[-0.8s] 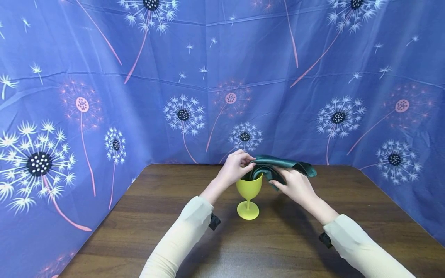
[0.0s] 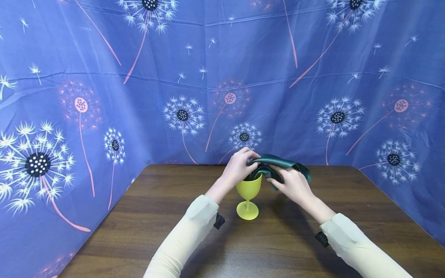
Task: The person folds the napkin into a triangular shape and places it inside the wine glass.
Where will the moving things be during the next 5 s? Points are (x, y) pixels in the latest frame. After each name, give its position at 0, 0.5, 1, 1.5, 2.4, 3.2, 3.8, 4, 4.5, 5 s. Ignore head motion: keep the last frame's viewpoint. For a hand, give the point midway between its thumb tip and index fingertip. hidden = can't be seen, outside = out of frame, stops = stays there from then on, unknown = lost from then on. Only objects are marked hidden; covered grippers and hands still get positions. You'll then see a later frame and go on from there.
dark green satin napkin: (271, 164) (268, 162) (265, 160) (261, 159) (238, 163) (236, 160) (236, 162) stops
left hand: (264, 161) (254, 155) (247, 153) (241, 153) (235, 160) (232, 148) (222, 147) (220, 148) (219, 142) (217, 149)

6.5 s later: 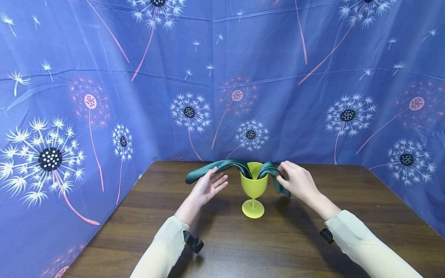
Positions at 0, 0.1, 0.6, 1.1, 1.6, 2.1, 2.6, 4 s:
left hand: (221, 170) (221, 171) (221, 172) (219, 171) (222, 173) (234, 172) (248, 177) (249, 170)
right hand: (285, 176) (285, 176) (281, 173) (285, 175) (284, 174) (281, 172) (279, 173) (279, 164)

